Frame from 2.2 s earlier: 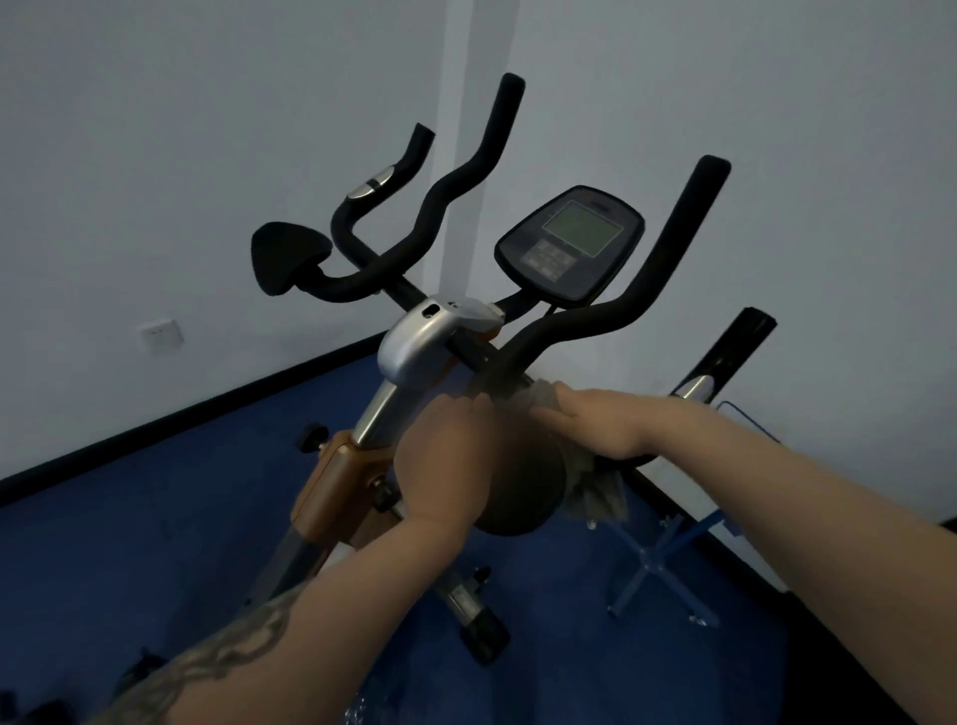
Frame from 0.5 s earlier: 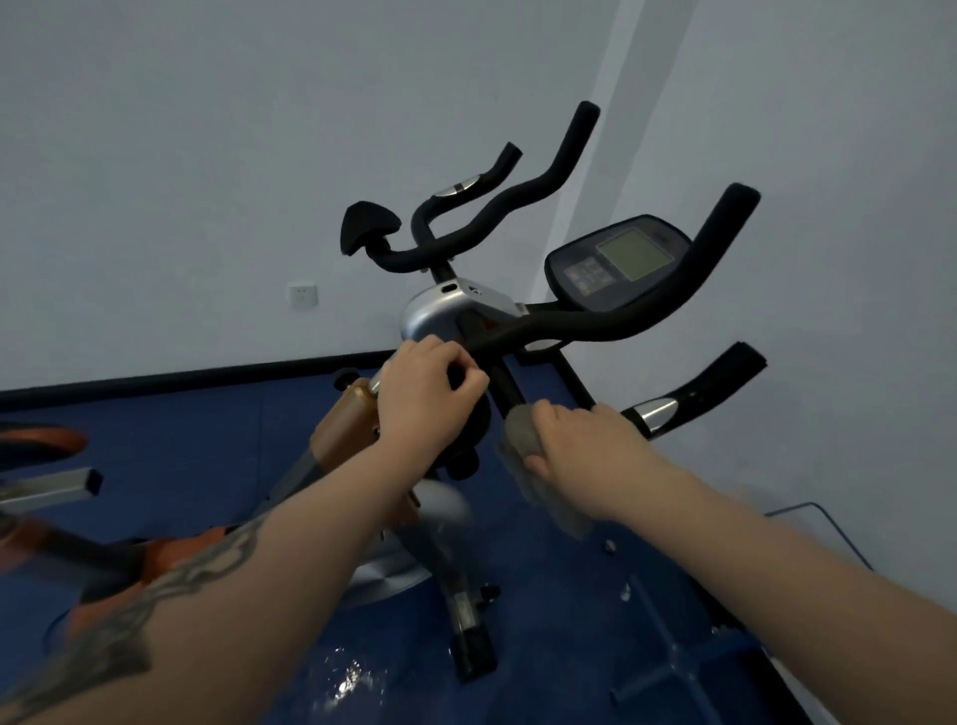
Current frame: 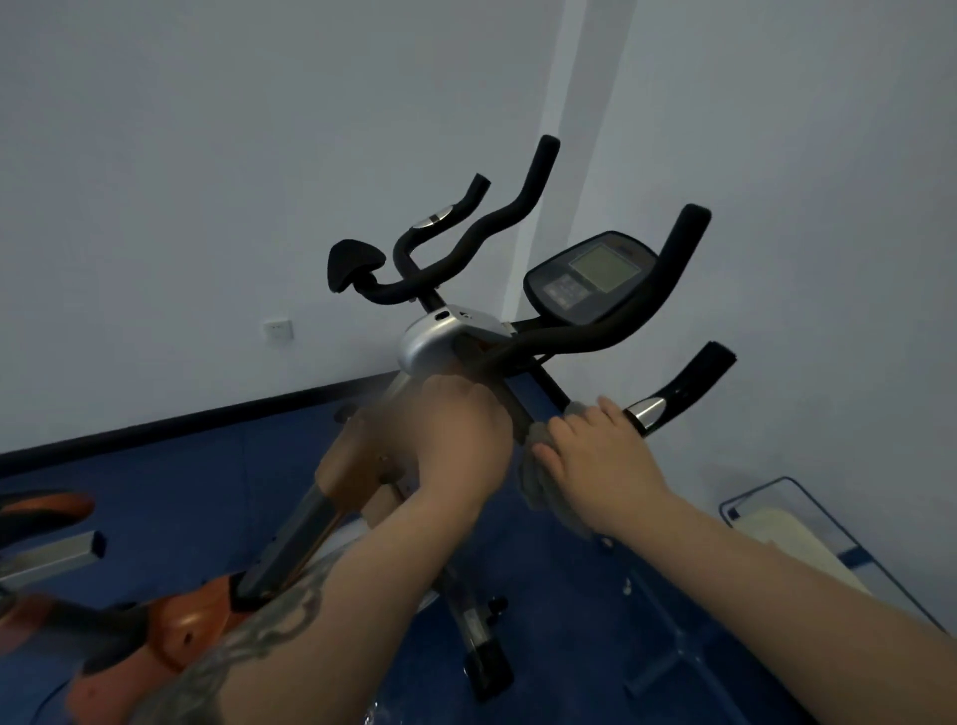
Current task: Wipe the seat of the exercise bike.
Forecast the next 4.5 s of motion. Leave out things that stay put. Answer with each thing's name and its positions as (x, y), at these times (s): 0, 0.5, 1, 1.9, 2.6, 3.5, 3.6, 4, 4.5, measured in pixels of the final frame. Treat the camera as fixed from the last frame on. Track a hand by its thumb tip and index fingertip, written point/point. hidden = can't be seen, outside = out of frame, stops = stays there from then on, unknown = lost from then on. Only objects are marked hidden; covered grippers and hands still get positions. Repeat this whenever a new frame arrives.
gray cleaning cloth: (544, 471) (522, 463) (526, 465) (507, 441) (550, 470) (577, 460) (597, 457) (663, 429) (557, 466)
left hand: (495, 403)/(492, 404) (482, 421)/(494, 407) (480, 425)/(495, 407) (476, 427)/(493, 401) (495, 396)/(487, 421) stops
right hand: (543, 447)/(555, 439) (516, 436)/(505, 396) (497, 427)/(518, 408) (482, 394)/(510, 380) (541, 447)/(568, 438) (574, 438)/(593, 443) (596, 422)/(618, 416) (657, 393)/(666, 382) (550, 440)/(551, 427)

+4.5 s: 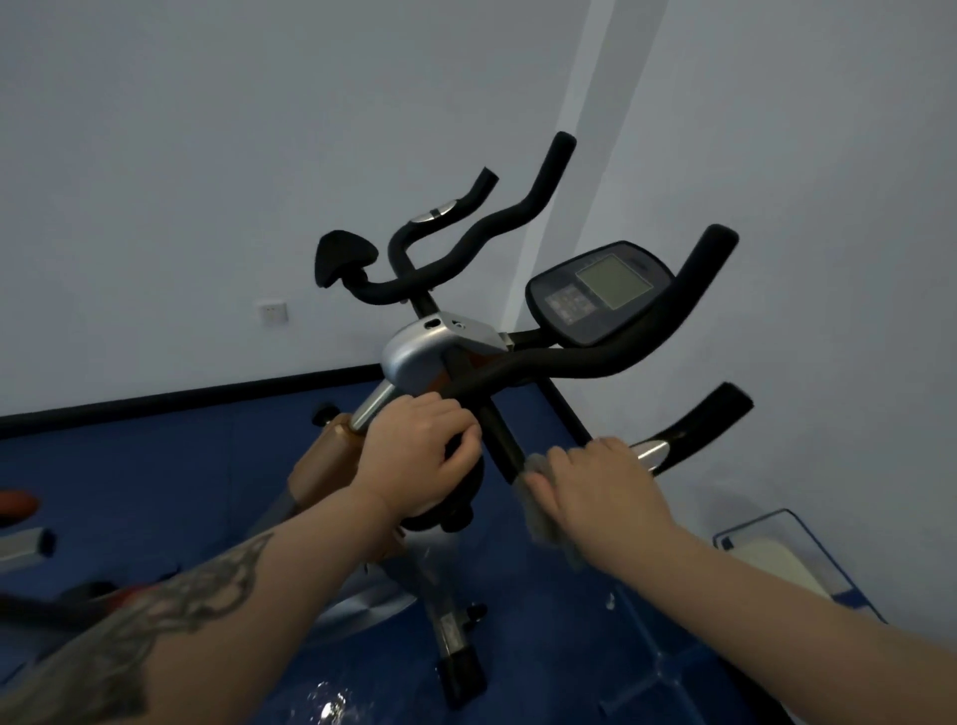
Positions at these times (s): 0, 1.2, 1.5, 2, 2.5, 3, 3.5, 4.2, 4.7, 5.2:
gray cleaning cloth: (543, 505) (581, 499) (527, 506) (509, 474) (537, 504) (494, 442) (464, 474) (458, 447) (456, 493) (459, 461)
left hand: (475, 424)/(470, 447) (435, 401)/(427, 432) (469, 422)/(462, 431) (473, 424)/(469, 439) (472, 423)/(467, 437) (410, 396)/(416, 434) (407, 400)/(411, 434) (400, 402)/(404, 436) (412, 401)/(411, 444) (422, 397)/(422, 436)
right hand: (537, 477)/(541, 458) (564, 485)/(582, 467) (525, 486)/(551, 465) (496, 457)/(530, 441) (538, 499)/(553, 467) (427, 455)/(461, 412) (452, 419)/(486, 438) (451, 428)/(468, 439) (481, 418)/(491, 432) (483, 418)/(487, 453)

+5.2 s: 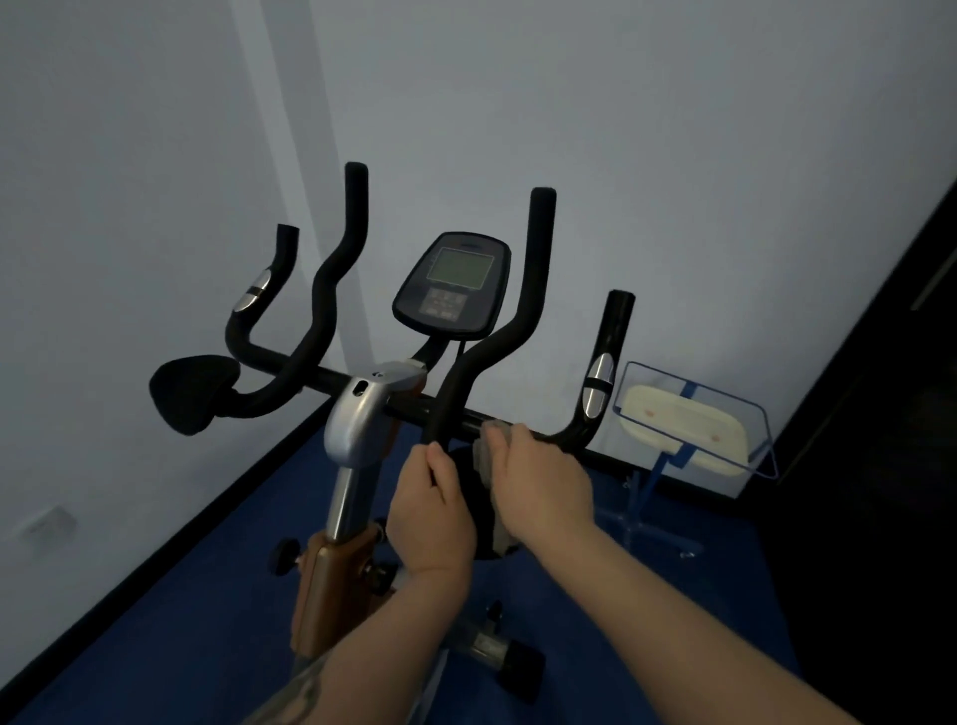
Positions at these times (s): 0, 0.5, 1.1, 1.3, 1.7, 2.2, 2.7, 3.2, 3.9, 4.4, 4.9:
gray cleaning cloth: (492, 475) (508, 497) (495, 472) (513, 515) (515, 506) (497, 479) (509, 512) (494, 487) (482, 471) (495, 471) (515, 432)
left hand: (428, 449)/(448, 481) (429, 448)/(449, 482) (429, 450)/(449, 482) (427, 449)/(445, 482) (428, 450)/(448, 484) (426, 448)/(450, 482) (437, 446)/(449, 475) (433, 447)/(454, 463) stops
right hand: (492, 426)/(502, 453) (507, 453)/(529, 456) (495, 437)/(511, 439) (505, 441)/(509, 429) (513, 443)/(515, 429) (499, 450)/(516, 445) (503, 461)/(508, 440) (494, 437)/(498, 430) (469, 461)/(481, 450) (473, 534)/(467, 503) (510, 424)/(518, 403)

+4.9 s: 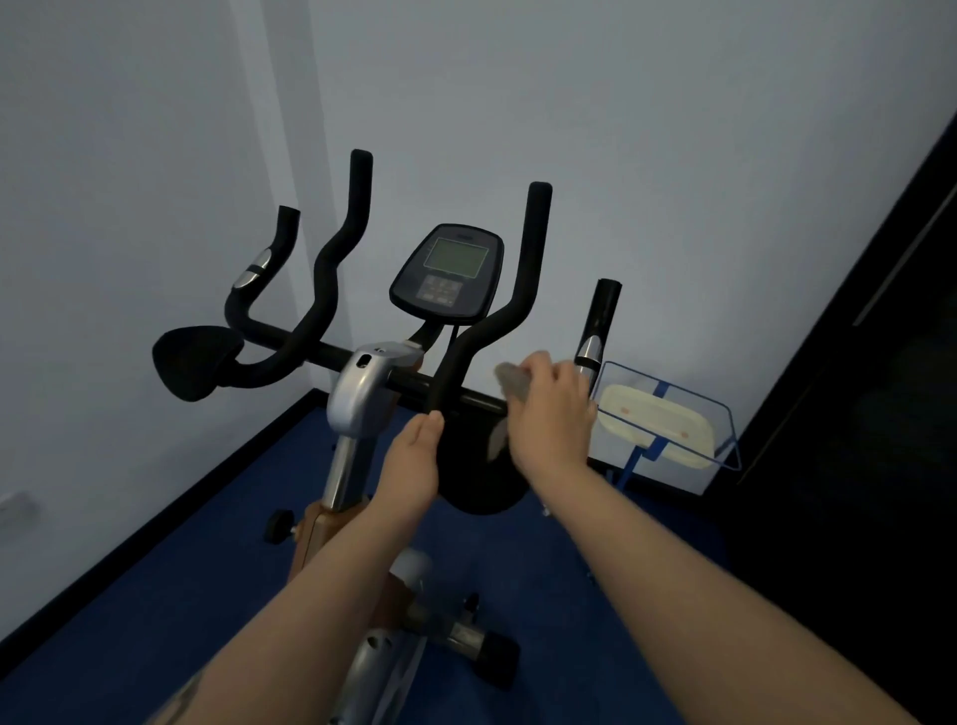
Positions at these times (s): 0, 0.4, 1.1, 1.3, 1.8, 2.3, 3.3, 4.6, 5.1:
gray cleaning cloth: (513, 401) (494, 408) (482, 417) (519, 422) (513, 360) (488, 397) (516, 409) (581, 295) (597, 313)
left hand: (436, 410)/(458, 431) (436, 409)/(453, 438) (434, 410)/(453, 438) (430, 414)/(451, 442) (427, 412)/(437, 423) (434, 407)/(446, 426) (426, 412)/(441, 425) (555, 385)/(563, 413) (539, 415)/(561, 419)
right hand: (509, 393)/(516, 375) (488, 390)/(498, 395) (481, 424)/(471, 411) (483, 488)/(467, 471) (497, 344)/(491, 336) (504, 420)/(473, 397) (512, 414)/(495, 392) (594, 250)/(582, 266) (611, 295)/(596, 300)

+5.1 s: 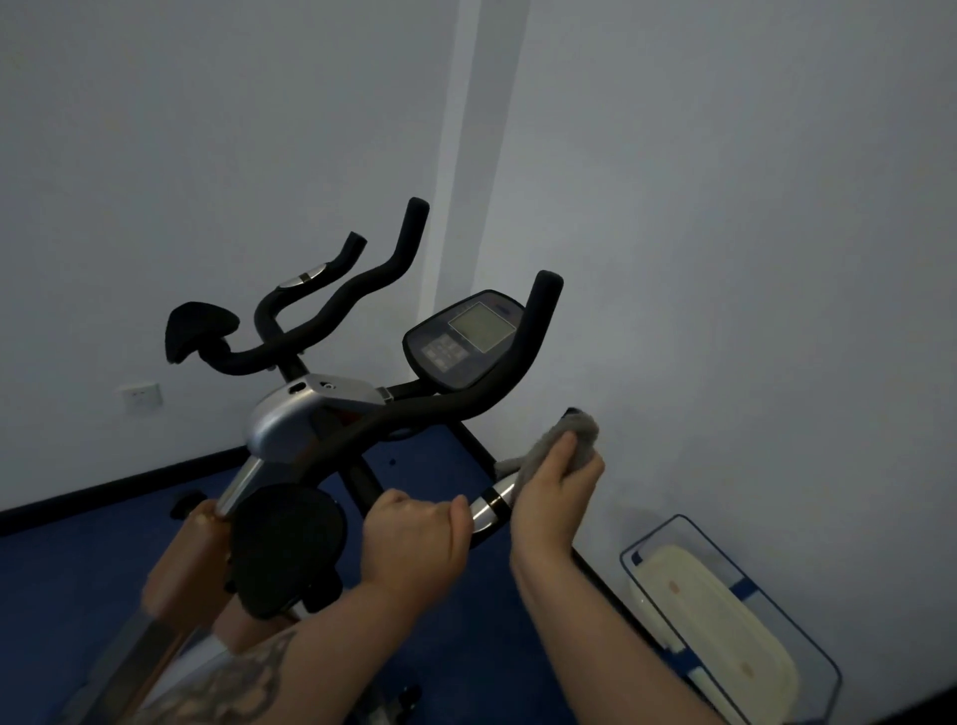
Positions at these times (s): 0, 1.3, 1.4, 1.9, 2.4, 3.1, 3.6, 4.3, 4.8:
gray cleaning cloth: (555, 447) (378, 538) (384, 540) (401, 525) (345, 445) (431, 435) (423, 440) (515, 337) (512, 345)
left hand: (431, 533)/(435, 551) (274, 462)/(284, 481) (265, 458)/(278, 485) (269, 462)/(281, 475) (266, 473)/(281, 480) (330, 420)/(348, 416) (356, 414)/(371, 404) (423, 382)/(420, 400) (418, 408)/(424, 402)
right hand: (576, 433)/(566, 431) (353, 473)/(388, 467) (354, 494)/(385, 474) (374, 474)/(380, 464) (330, 438)/(326, 425) (424, 373)/(434, 376) (422, 391)/(424, 390) (548, 318)/(559, 316) (534, 306)/(561, 312)

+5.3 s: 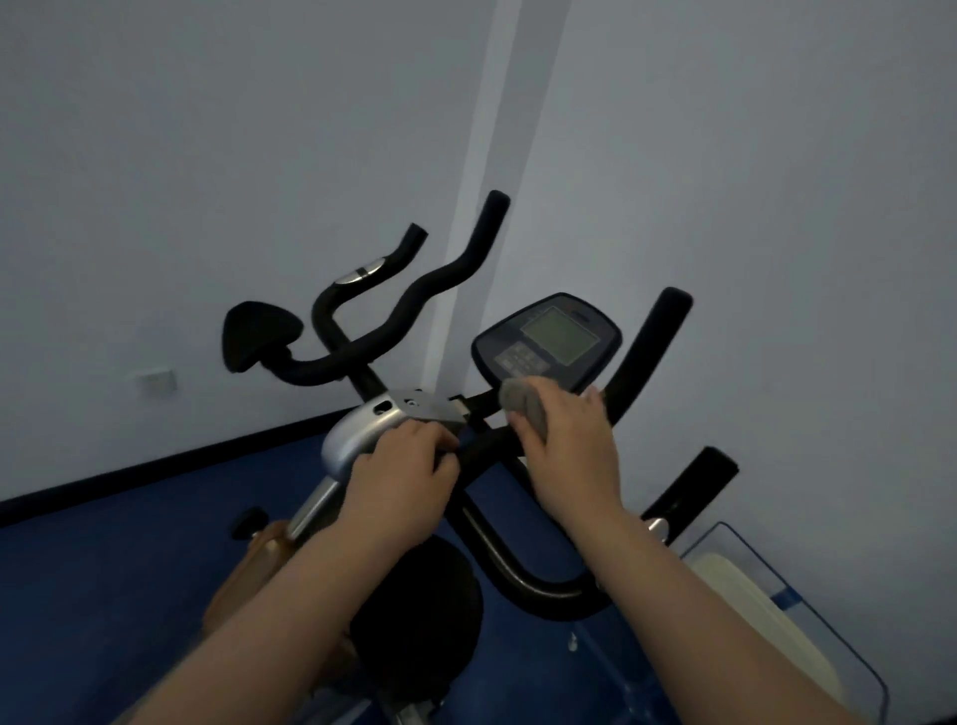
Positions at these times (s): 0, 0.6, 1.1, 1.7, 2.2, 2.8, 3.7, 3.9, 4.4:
gray cleaning cloth: (525, 407) (489, 531) (490, 530) (522, 580) (617, 563) (669, 507) (710, 493) (714, 533) (570, 575)
left hand: (449, 449)/(457, 444) (403, 505)/(429, 484) (398, 501)/(426, 500) (476, 535)/(488, 521) (487, 556)/(494, 558) (505, 561)/(522, 561) (495, 564)/(519, 584) (492, 574)/(519, 588) (425, 519)/(429, 524)
right hand: (512, 413)/(517, 385) (480, 569)/(451, 520) (462, 533)/(481, 506) (506, 597)/(493, 543) (606, 565)/(596, 535) (660, 520)/(654, 497) (731, 479)/(700, 469) (691, 537)/(707, 500) (549, 567)/(546, 547)

